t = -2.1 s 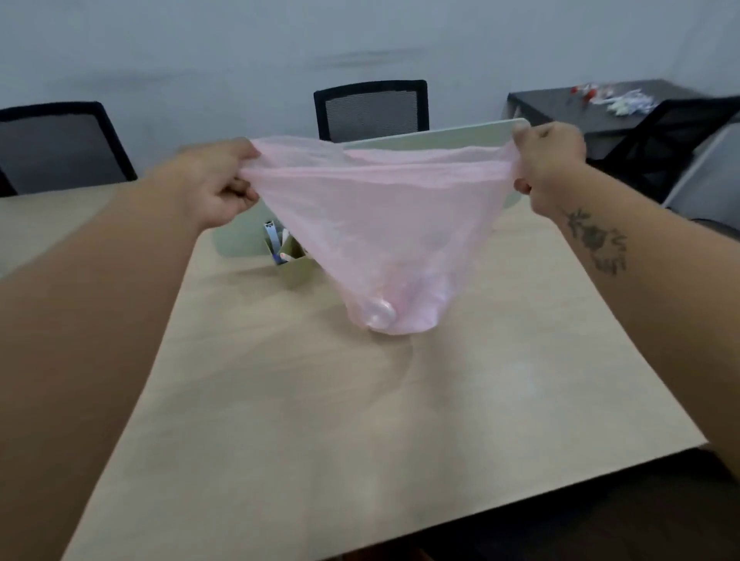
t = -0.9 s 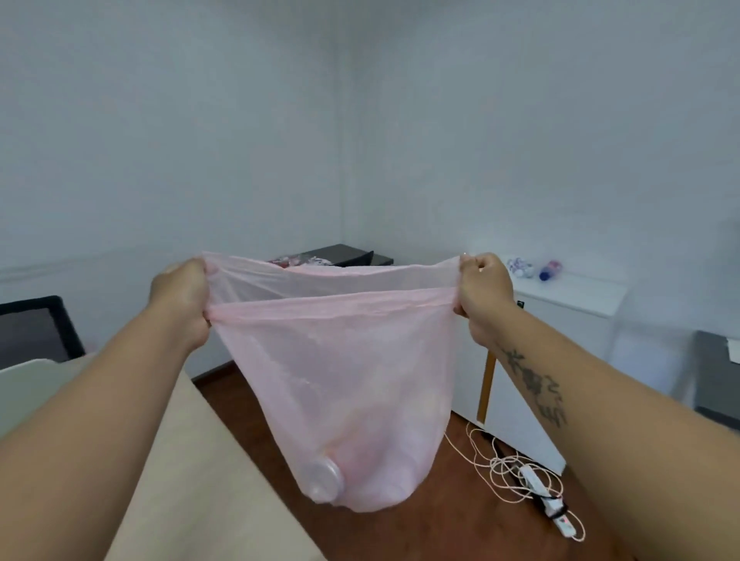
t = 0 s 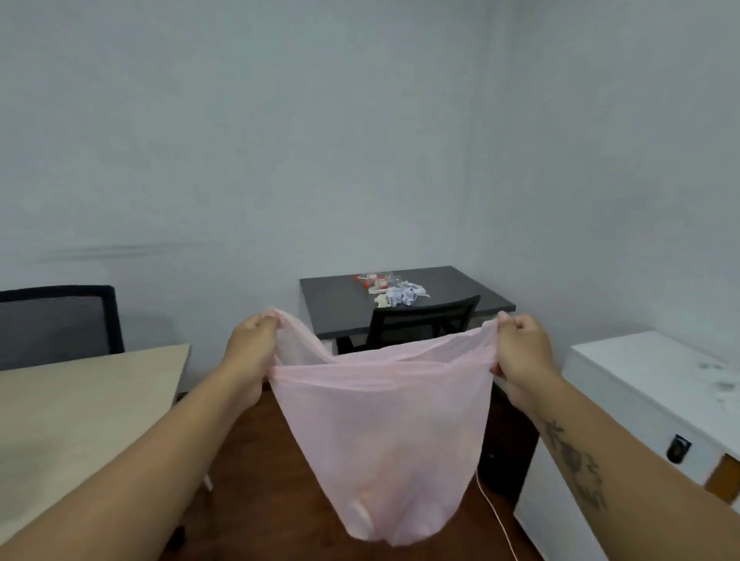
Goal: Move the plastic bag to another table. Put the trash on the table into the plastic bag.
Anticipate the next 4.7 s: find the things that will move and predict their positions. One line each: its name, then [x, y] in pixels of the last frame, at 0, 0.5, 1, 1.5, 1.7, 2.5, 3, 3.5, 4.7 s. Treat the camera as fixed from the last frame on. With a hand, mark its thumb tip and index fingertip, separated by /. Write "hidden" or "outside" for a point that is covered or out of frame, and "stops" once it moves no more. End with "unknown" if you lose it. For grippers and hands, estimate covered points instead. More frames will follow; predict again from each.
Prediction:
pink plastic bag: [387, 428] [329, 337] [322, 256] [321, 261] [317, 271] [329, 272] [338, 273] [338, 265] [345, 268]
crumpled whitish paper wad: hidden hidden [391, 300] [391, 300] [391, 300] [391, 300] [394, 304] [344, 273] hidden
crumpled blue-printed paper: hidden hidden hidden [405, 286] [405, 286] [405, 286] [405, 286] [405, 286] [388, 294]
left hand: [275, 316]/[285, 323] [247, 283]/[256, 285] [283, 205]/[289, 209] [318, 226]/[323, 228] [325, 233]/[328, 238] [333, 249]/[331, 254] [339, 251]/[336, 258] [345, 236]/[345, 243] [342, 248]/[343, 253]
right hand: [508, 308]/[498, 327] [386, 252]/[383, 260] [372, 221]/[370, 224] [346, 270]/[361, 268] [330, 263]/[338, 264] [377, 293]/[391, 287] [384, 296]/[387, 293] [339, 264]/[342, 259] [380, 303]/[383, 303]

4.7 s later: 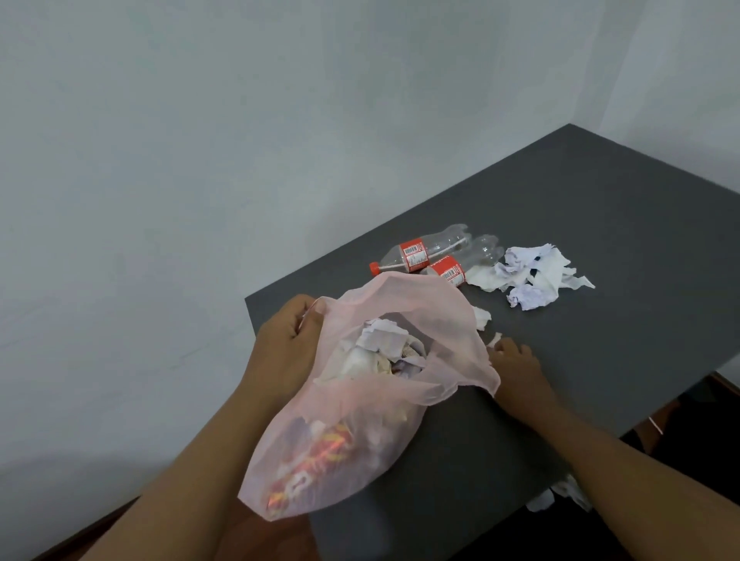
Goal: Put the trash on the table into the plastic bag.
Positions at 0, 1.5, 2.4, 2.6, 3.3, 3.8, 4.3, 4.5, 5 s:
pink plastic bag: [358, 399] [368, 375] [312, 420] [289, 405] [273, 314] [357, 329] [350, 324] stops
clear bottle with red label: [456, 265] [456, 265] [456, 265] [456, 265] [456, 265] [456, 265] [491, 257] [502, 265] [359, 314]
crumpled blue-printed paper: [499, 347] [384, 351] hidden hidden hidden hidden hidden hidden hidden
crumpled white paper scraps: [533, 274] [527, 288] [344, 348] [333, 342] hidden hidden hidden hidden hidden
left hand: [317, 300]/[329, 317] [344, 285]/[348, 304] [297, 261]/[310, 274] [264, 261]/[275, 280] [177, 101]/[195, 124] [294, 266]/[296, 293] [266, 258]/[281, 275] [286, 238]/[295, 259] [309, 213]/[321, 233]
right hand: [481, 376]/[483, 359] [482, 317]/[494, 301] [301, 368]/[296, 346] [363, 338]/[378, 289] [426, 271]/[413, 281] [465, 257]/[462, 252] [468, 288]/[464, 264] [496, 286]/[513, 247] [351, 332]/[354, 288]

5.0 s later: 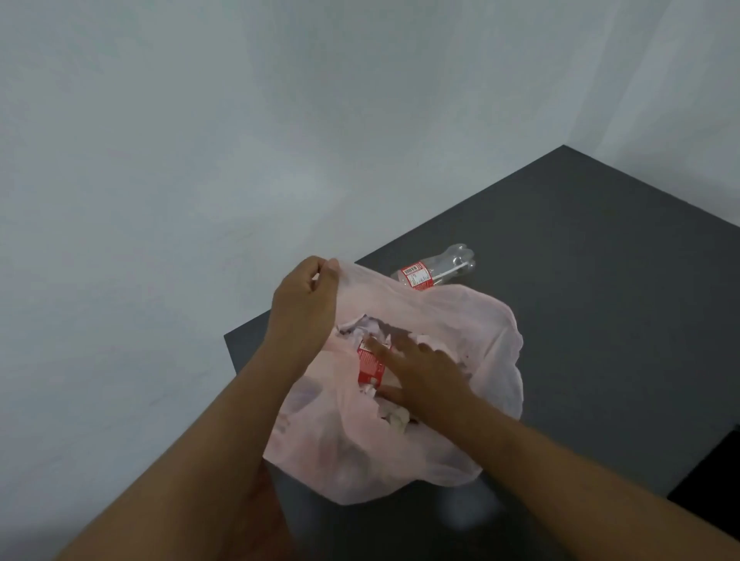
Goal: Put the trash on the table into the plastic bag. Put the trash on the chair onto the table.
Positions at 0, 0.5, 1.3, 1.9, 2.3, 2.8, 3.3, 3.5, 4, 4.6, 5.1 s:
pink plastic bag: [382, 399] [392, 403] [384, 401] [385, 376] [481, 345] [531, 336] stops
clear bottle with red label: [375, 363] [566, 343] stops
red-label bottle with straw inside: [425, 272] [417, 281] [388, 366] [515, 332] stops
crumpled white tissue: hidden hidden hidden hidden hidden hidden [600, 526] [600, 526] [600, 526] [600, 526] [607, 548]
left hand: [327, 255]/[338, 277] [323, 290]/[331, 311] [315, 267]/[329, 284] [385, 417]/[332, 412] [378, 341]/[387, 326] [426, 383]/[405, 366] [449, 535]/[440, 478] [451, 539]/[442, 479] [460, 547]/[446, 481] outside outside/[586, 496]
right hand: [368, 388]/[369, 333] [438, 275]/[425, 245] [406, 415]/[401, 345] [452, 313]/[464, 300] [643, 287]/[618, 287] [674, 439]/[701, 395] outside outside outside outside outside/[636, 514]

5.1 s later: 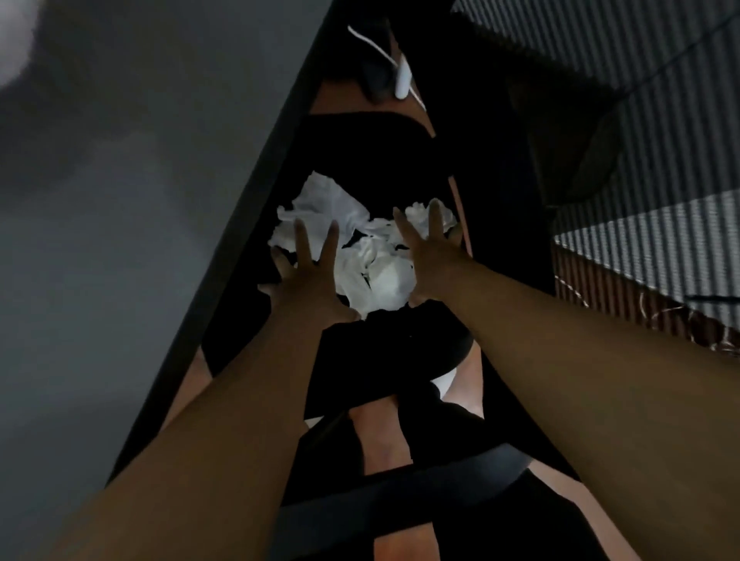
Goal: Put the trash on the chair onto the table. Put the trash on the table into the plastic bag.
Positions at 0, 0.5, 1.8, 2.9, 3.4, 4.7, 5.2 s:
black mesh office chair: [601, 174] [601, 174] [601, 174] [647, 86] [610, 145] [478, 71] [478, 71]
crumpled white tissue: [387, 260] [374, 259] outside outside outside outside hidden
white tissue sheets: [321, 217] [326, 218] outside outside stops
left hand: [362, 313]/[336, 220] [353, 265]/[346, 238] outside [24, 514]/outside [9, 506]/outside outside unknown
right hand: [416, 298]/[396, 207] [393, 267]/[387, 228] outside unknown

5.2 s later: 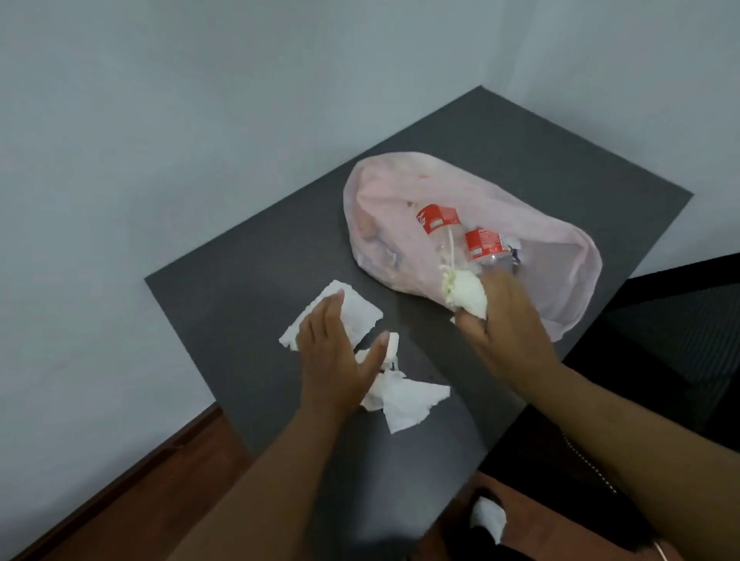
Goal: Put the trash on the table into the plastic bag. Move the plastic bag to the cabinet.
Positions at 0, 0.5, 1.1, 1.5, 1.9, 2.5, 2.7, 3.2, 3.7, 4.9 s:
pink plastic bag: [462, 237] [473, 240] [471, 240] [471, 240] [471, 240] [471, 249] [464, 249] [457, 251] [460, 170] outside
crumpled white tissue: [467, 294] [520, 285] [520, 285] [520, 285] [520, 285] [520, 285] [520, 285] hidden hidden hidden
white tissue sheets: [335, 315] [335, 315] [335, 315] [374, 357] [494, 235] [455, 241] [460, 240] outside stops
left hand: [383, 332]/[340, 294] [386, 209]/[380, 205] [415, 383]/[361, 307] [372, 358]/[357, 363] [490, 229]/[461, 230] [445, 204]/[410, 179] [476, 232]/[475, 211] [394, 210]/[391, 232] [339, 36]/[340, 74] unknown
right hand: [459, 308]/[471, 290] [472, 242]/[480, 195] [490, 229]/[484, 194] [496, 245]/[495, 212] [555, 196]/[566, 171] [532, 165]/[534, 153] [543, 163]/[535, 164] [554, 160]/[556, 164] [675, 14]/[646, 31] unknown

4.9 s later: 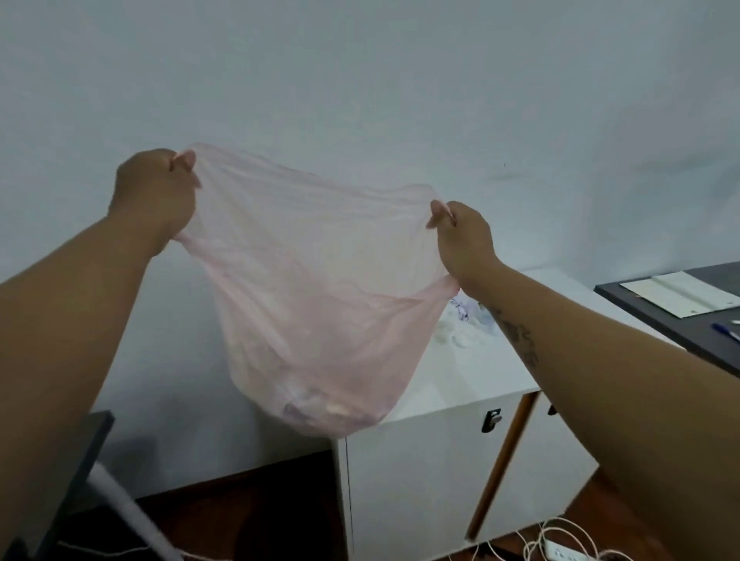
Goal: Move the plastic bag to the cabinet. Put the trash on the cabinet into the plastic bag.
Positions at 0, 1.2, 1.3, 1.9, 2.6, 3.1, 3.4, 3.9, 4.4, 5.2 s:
pink plastic bag: [324, 295] [422, 334] [421, 330] [413, 329] [419, 339] [414, 337] [409, 345] [414, 340] [408, 336] [413, 342]
small clear bottle with green label: hidden [480, 310] [481, 305] [413, 320] [433, 310] stops
pink-label bottle with blue cap: hidden [528, 272] [528, 272] [528, 272] [475, 262] [433, 292] stops
crumpled printed paper and tissue: [465, 315] [465, 315] [465, 315] [465, 315] [465, 315] [465, 315] [465, 315] [481, 290] [374, 312] [419, 308]
left hand: [186, 149]/[200, 183] [395, 228]/[405, 244] [396, 224]/[407, 240] [394, 220]/[402, 240] [388, 220]/[394, 239] [377, 227]/[383, 244] [368, 238]/[371, 251] [384, 224]/[384, 241] [377, 222]/[387, 236] [395, 247]/[408, 264]
right hand: [440, 200]/[431, 230] [486, 327]/[478, 302] [484, 309]/[482, 287] [422, 317]/[407, 288] [491, 304]/[493, 264] [464, 271]/[452, 260] [443, 321]/[435, 292] [479, 294]/[484, 287] [387, 330]/[367, 307] [461, 335]/[454, 297]

